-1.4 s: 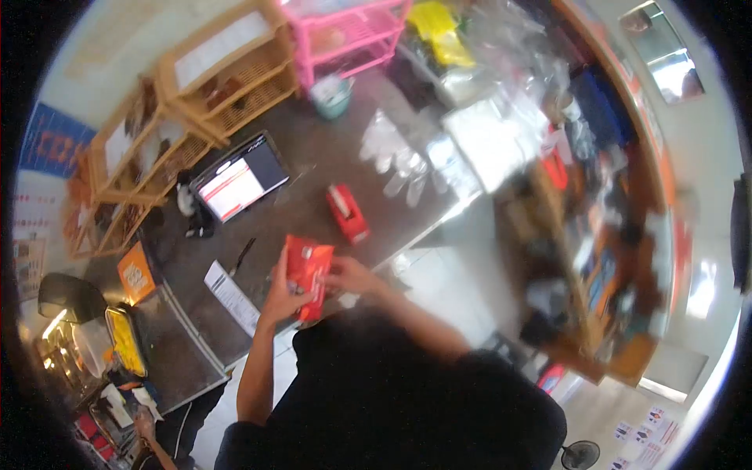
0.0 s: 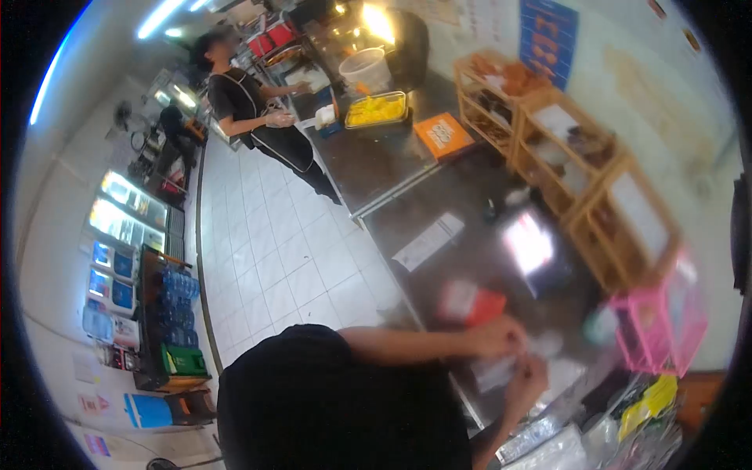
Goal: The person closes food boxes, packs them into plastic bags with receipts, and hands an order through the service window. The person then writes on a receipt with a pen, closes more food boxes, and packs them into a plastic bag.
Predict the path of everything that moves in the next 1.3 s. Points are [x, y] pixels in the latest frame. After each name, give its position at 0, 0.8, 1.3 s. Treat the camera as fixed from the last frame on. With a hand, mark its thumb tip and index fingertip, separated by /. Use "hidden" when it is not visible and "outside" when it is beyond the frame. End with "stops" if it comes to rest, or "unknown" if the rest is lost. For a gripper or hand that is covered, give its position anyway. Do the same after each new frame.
clear plastic bag: [508, 367] [351, 219] [360, 188]
left hand: [522, 352]/[524, 344] [384, 226]/[389, 223] [335, 180]/[330, 182]
right hand: [526, 355]/[527, 364] [383, 221]/[386, 223] [431, 233]/[434, 240]

